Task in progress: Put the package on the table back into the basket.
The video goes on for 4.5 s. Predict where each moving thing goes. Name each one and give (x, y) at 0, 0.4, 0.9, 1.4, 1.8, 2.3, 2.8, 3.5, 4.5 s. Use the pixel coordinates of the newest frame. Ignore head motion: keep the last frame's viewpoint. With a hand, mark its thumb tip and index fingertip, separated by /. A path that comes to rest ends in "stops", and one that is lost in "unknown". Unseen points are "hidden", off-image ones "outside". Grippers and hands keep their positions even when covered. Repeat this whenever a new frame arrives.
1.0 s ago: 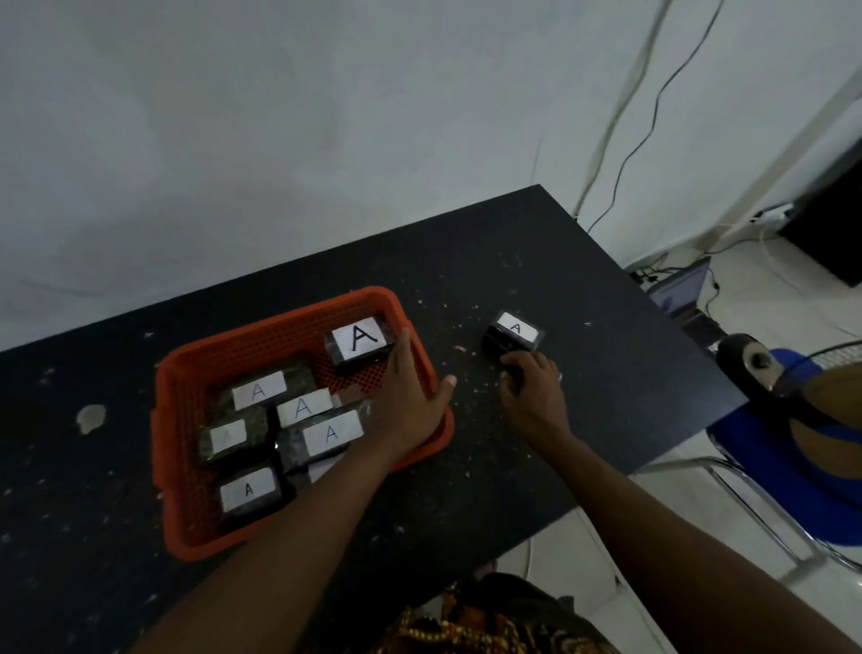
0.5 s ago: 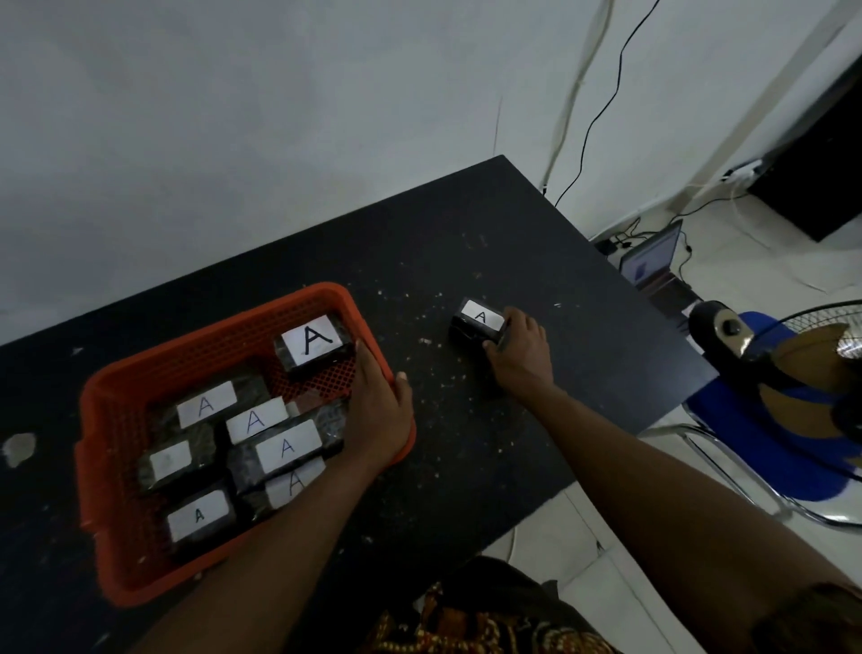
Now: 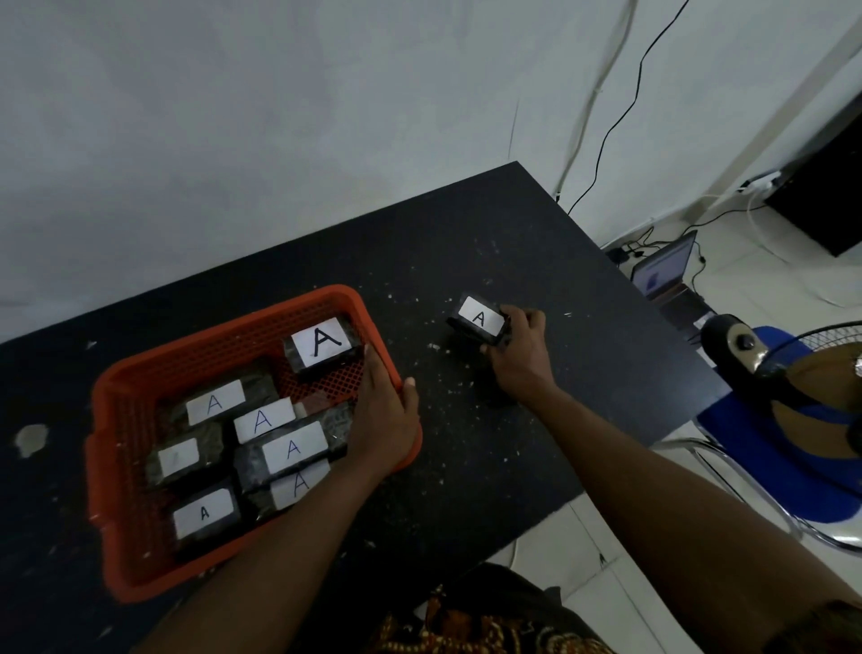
dark package with black A label: (480, 321) (437, 298) (313, 387) stops
small dark cube package with blue A label: hidden hidden (506, 388) (506, 388) (506, 388) (506, 388) (517, 381) (495, 373) (354, 423)
left hand: (412, 376)/(366, 341) (396, 420)/(391, 399) (344, 482)/(337, 481) (338, 485)/(332, 491) (344, 481)/(340, 484) (381, 470)/(381, 464) (426, 443)/(392, 473) (425, 445)/(395, 475) (331, 499)/(313, 513)
right hand: (482, 348)/(503, 309) (446, 330)/(466, 279) (344, 389)/(319, 365) (346, 403)/(327, 372) (338, 397)/(325, 374) (357, 368)/(352, 366) (516, 398)/(531, 369) (495, 390)/(507, 369) (357, 426)/(367, 412)

